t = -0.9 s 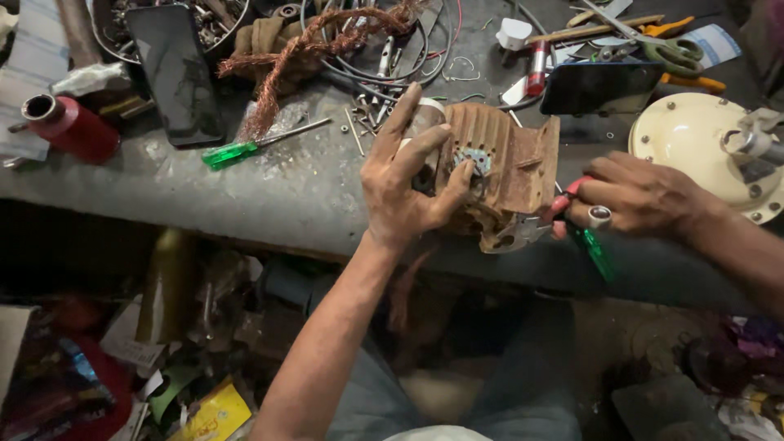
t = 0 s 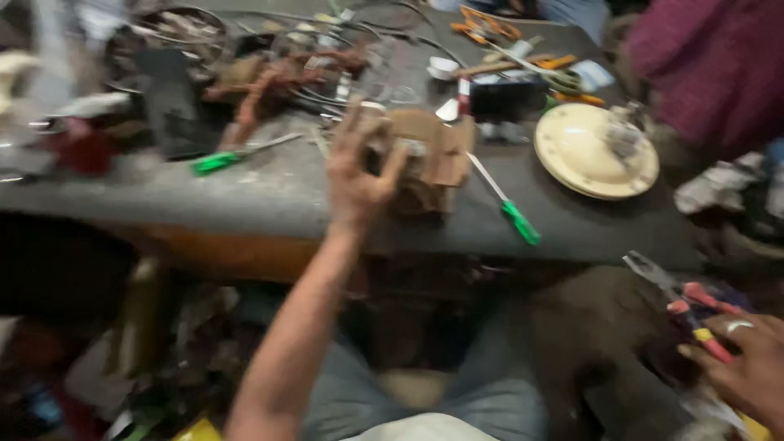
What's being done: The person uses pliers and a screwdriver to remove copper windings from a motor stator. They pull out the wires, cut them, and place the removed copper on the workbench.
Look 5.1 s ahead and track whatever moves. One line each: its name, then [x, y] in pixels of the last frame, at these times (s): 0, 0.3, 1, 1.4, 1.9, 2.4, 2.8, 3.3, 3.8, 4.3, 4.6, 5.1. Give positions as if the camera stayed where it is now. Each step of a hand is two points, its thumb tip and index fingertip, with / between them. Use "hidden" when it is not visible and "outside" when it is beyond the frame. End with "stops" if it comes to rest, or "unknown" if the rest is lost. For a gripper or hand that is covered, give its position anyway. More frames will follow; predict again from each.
red-handled pliers: [684, 304] [618, 231] [585, 199] stops
long green-handled screwdriver: [503, 200] [503, 200] [503, 200] [503, 200] [503, 200] [572, 210] [679, 226] [608, 211] [566, 201] [571, 177] [550, 14] outside
rusty electric motor: [416, 159] [480, 168] [436, 161] [431, 158] [458, 151] stops
left hand: [410, 144]/[390, 115] [459, 160]/[440, 127] [402, 132]/[397, 116] [424, 138]/[409, 121] [400, 235]/[325, 199] [412, 309]/[381, 286] [412, 312]/[395, 294] [414, 316]/[394, 298] [486, 230]/[476, 194] [538, 173]/[524, 152] [535, 114]/[504, 70] outside
right hand: [697, 351]/[707, 328] [597, 274]/[620, 237] [574, 290]/outside [624, 258]/outside [541, 256]/[546, 238] unknown

